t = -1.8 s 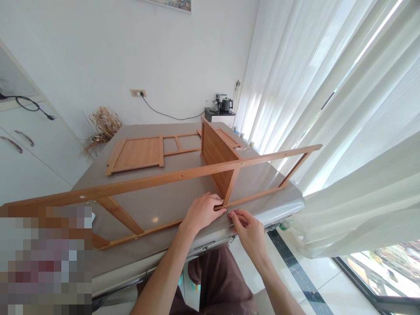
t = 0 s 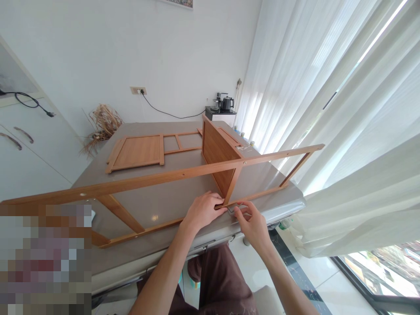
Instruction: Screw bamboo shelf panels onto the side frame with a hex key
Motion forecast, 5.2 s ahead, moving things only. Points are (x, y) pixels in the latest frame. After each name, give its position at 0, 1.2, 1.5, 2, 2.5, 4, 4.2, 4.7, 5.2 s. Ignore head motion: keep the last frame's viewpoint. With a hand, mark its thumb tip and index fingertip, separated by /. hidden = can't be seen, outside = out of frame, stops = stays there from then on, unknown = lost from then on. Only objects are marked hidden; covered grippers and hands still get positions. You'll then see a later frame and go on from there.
right hand: (236, 208)/(237, 206) (235, 215)/(231, 214) (238, 217)/(231, 215) (237, 215)/(232, 214) (238, 213)/(231, 213) (239, 215)/(231, 214) (241, 214)/(231, 214) (242, 214)/(231, 213) (237, 214)/(230, 212)

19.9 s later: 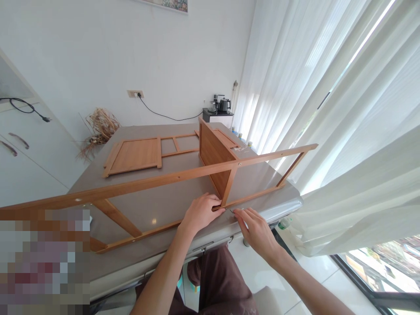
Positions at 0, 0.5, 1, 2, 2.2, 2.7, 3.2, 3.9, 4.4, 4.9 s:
right hand: (239, 217)/(232, 214) (236, 213)/(232, 212) (234, 213)/(231, 212) (231, 215)/(230, 219) stops

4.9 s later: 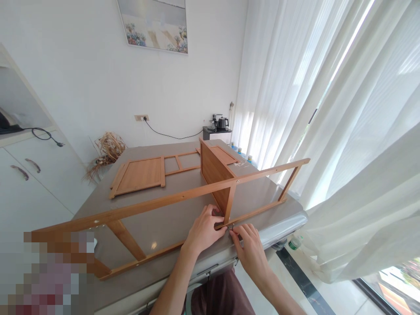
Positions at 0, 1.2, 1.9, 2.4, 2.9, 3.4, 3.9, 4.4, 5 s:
right hand: (234, 234)/(233, 240) (235, 235)/(234, 236) (234, 236)/(233, 236) (233, 236)/(233, 235) (235, 238)/(230, 235) (233, 232)/(234, 236) (233, 230)/(233, 234) (236, 225)/(234, 230) (244, 228)/(241, 229)

